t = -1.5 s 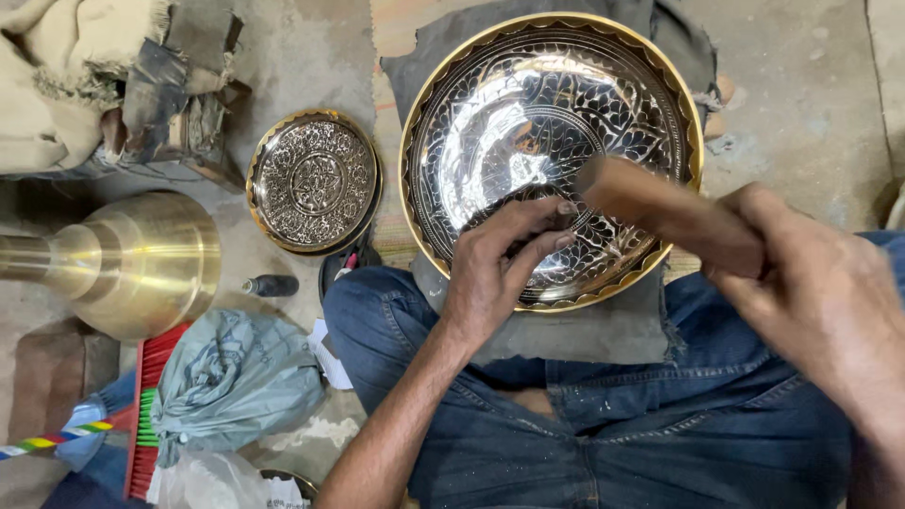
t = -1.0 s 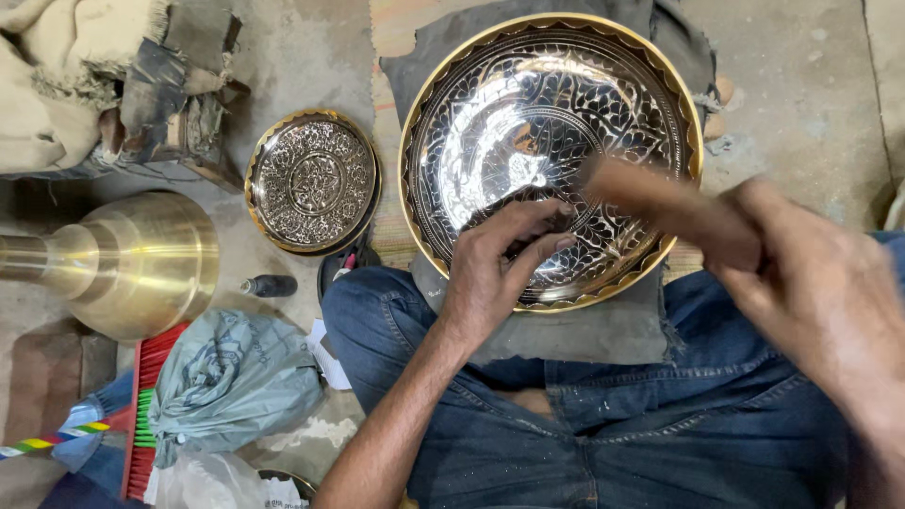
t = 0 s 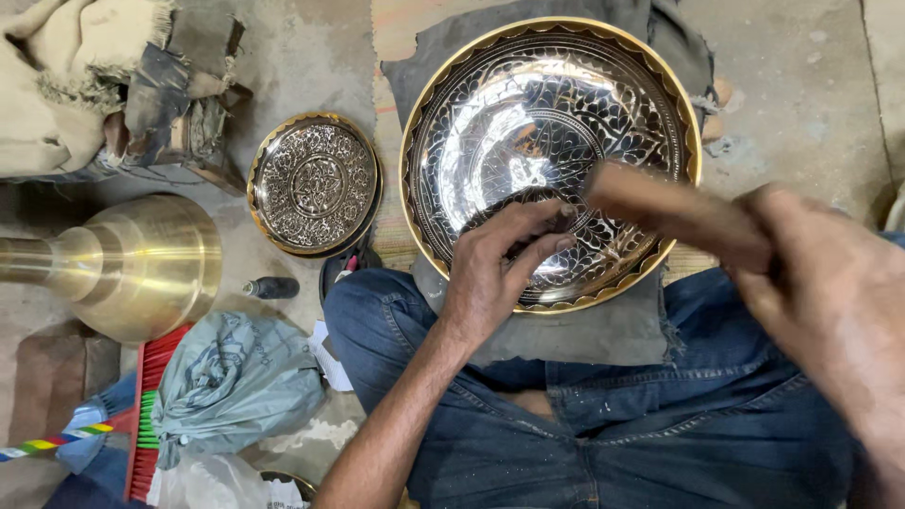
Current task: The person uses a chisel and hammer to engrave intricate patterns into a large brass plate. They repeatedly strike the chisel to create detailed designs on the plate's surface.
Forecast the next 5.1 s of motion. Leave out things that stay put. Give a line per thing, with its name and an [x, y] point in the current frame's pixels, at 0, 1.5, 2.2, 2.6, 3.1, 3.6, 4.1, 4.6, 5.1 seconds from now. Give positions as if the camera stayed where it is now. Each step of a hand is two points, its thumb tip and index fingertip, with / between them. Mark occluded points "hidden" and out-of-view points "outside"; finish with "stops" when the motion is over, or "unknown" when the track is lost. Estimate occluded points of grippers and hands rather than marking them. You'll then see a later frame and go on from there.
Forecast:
wooden mallet stick: [676, 215] [702, 208] [667, 226] [705, 162] [661, 214] [662, 225] [648, 226] [652, 199] [652, 226]
small metal chisel: [567, 212] [569, 215] [575, 218] [552, 221] stops
left hand: [561, 244]/[558, 209] [557, 245]/[559, 207] [578, 252]/[572, 216] [564, 246]/[555, 219] [558, 250]/[551, 217] stops
right hand: [730, 252]/[741, 211] [718, 256]/[751, 222] [713, 278]/[735, 240] [685, 225]/[736, 202] [677, 274]/[705, 238] [733, 267]/[729, 215] [715, 262]/[727, 225] [727, 248]/[742, 228] [717, 263]/[718, 219]

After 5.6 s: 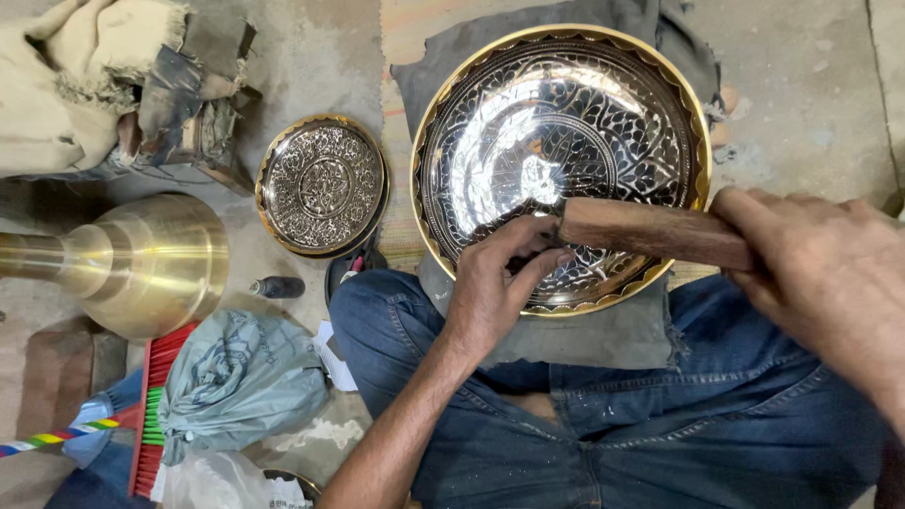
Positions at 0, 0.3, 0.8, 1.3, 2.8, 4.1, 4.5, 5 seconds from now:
wooden mallet stick: [658, 232] [667, 210] [669, 194] [669, 204] [650, 216] [653, 223] [670, 173] [738, 147]
right hand: [723, 261]/[731, 226] [720, 252]/[739, 219] [716, 268]/[732, 227] [717, 269]/[736, 231] [723, 237]/[732, 210] [728, 247]/[736, 217] [716, 239]/[734, 199] [728, 209]/[772, 170]

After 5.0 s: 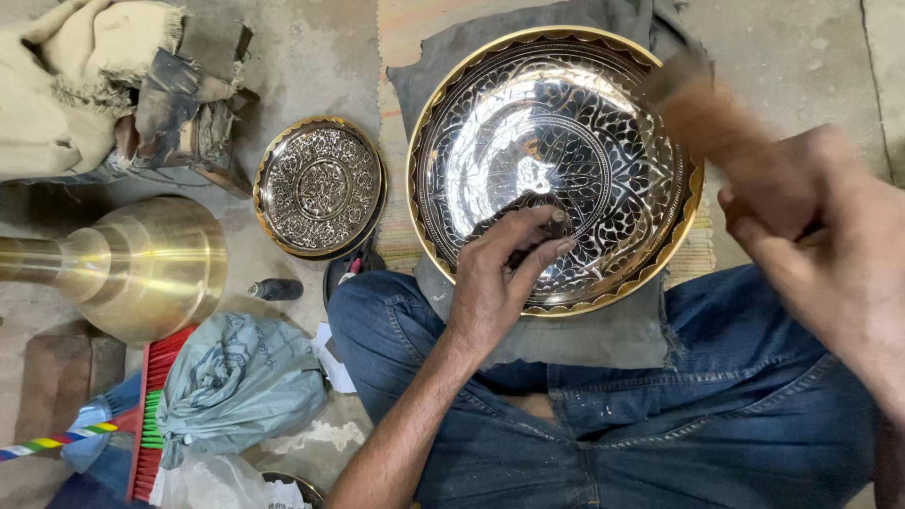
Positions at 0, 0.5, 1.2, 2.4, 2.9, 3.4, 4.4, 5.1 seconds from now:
wooden mallet stick: [733, 146] [726, 165] [689, 189] [715, 195] [652, 205] [665, 171] [643, 190] [672, 165]
right hand: [723, 208]/[766, 169] [742, 226]/[779, 181] [721, 240]/[744, 198] [733, 262]/[762, 230] [721, 243]/[729, 207] [725, 212]/[742, 171] [720, 227]/[739, 204] [716, 234]/[734, 173]

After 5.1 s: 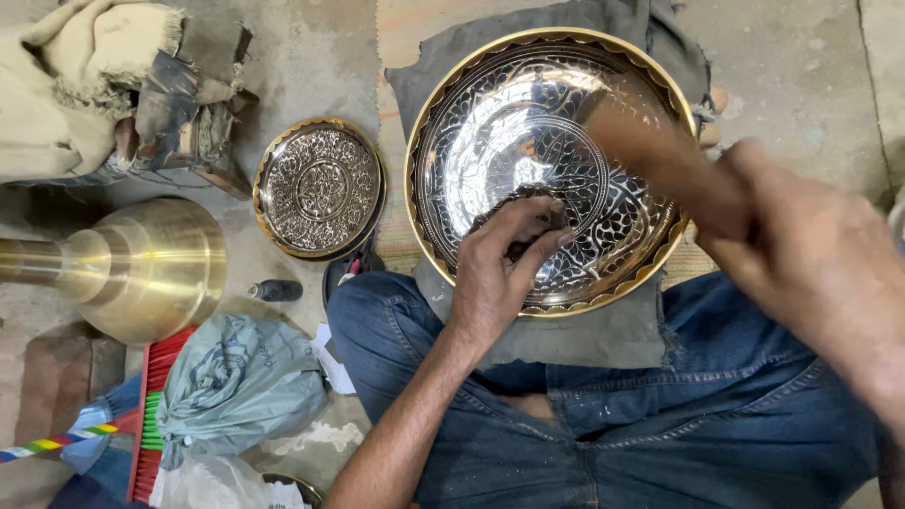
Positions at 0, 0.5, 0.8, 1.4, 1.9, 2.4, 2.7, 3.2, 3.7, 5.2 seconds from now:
wooden mallet stick: [669, 165] [686, 147] [641, 215] [657, 200] [663, 189] [672, 187] [677, 174] [661, 200] [646, 230] [657, 236]
small metal chisel: [556, 208] [555, 209] [550, 218] [557, 211] [558, 209] [559, 211] [560, 214] [561, 215] [555, 221] [575, 232]
left hand: [562, 241]/[555, 208] [559, 237]/[555, 202] [559, 240]/[555, 207] [559, 241]/[552, 207] [557, 241]/[553, 209] [557, 239]/[553, 206] [557, 244]/[552, 208] [559, 244]/[557, 210] [558, 246]/[553, 214] [580, 258]/[586, 226]
right hand: [713, 234]/[731, 174] [701, 231]/[729, 201] [722, 244]/[730, 219] [717, 231]/[734, 210] [723, 219]/[739, 196] [717, 227]/[733, 186] [710, 241]/[737, 207] [714, 246]/[734, 207] [715, 262]/[733, 229] [718, 269]/[730, 243]

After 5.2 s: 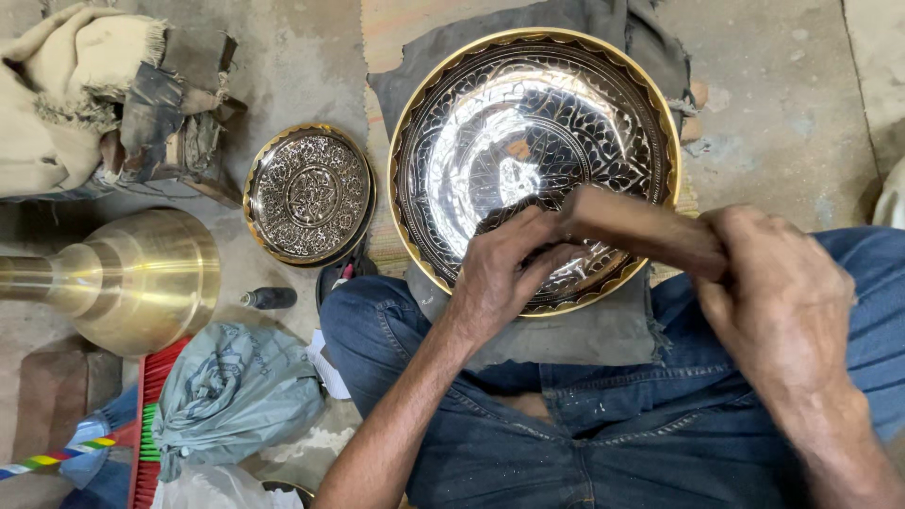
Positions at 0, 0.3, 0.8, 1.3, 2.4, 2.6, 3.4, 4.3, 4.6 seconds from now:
wooden mallet stick: [646, 232] [692, 209] [647, 224] [649, 229] [645, 229] [682, 168] [652, 212] [621, 177] [618, 190]
small metal chisel: [566, 230] [585, 224] [580, 224] [568, 230] [539, 207] [516, 220] [536, 210] [535, 215] [529, 223]
left hand: [571, 256]/[576, 224] [573, 256]/[575, 222] [574, 254]/[580, 218] [581, 254]/[582, 220] [548, 240]/[537, 211] [536, 238]/[521, 212] [549, 242]/[535, 213] stops
right hand: [708, 263]/[719, 236] [692, 254]/[728, 232] [702, 277]/[720, 241] [709, 274]/[723, 240] [700, 272]/[701, 223] [677, 220]/[713, 190] [665, 269]/[691, 225] [686, 189]/[699, 154] [685, 201]/[697, 162]

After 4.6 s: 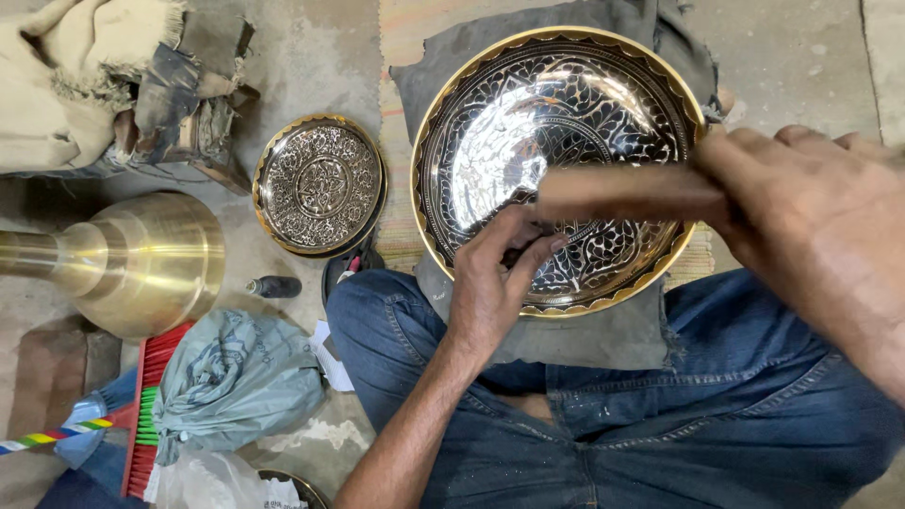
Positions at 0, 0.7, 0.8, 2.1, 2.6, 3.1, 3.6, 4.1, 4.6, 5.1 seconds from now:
wooden mallet stick: [633, 195] [632, 210] [644, 177] [642, 220] [640, 211] [645, 204] [643, 199] [643, 189] [633, 225] [639, 233]
right hand: [701, 209]/[715, 171] [696, 217]/[703, 177] [700, 218]/[720, 181] [713, 231]/[706, 183] [708, 229]/[711, 192] [710, 234]/[722, 200] [694, 240]/[707, 195] [699, 248]/[721, 213] [707, 248]/[710, 200] [705, 254]/[711, 213]

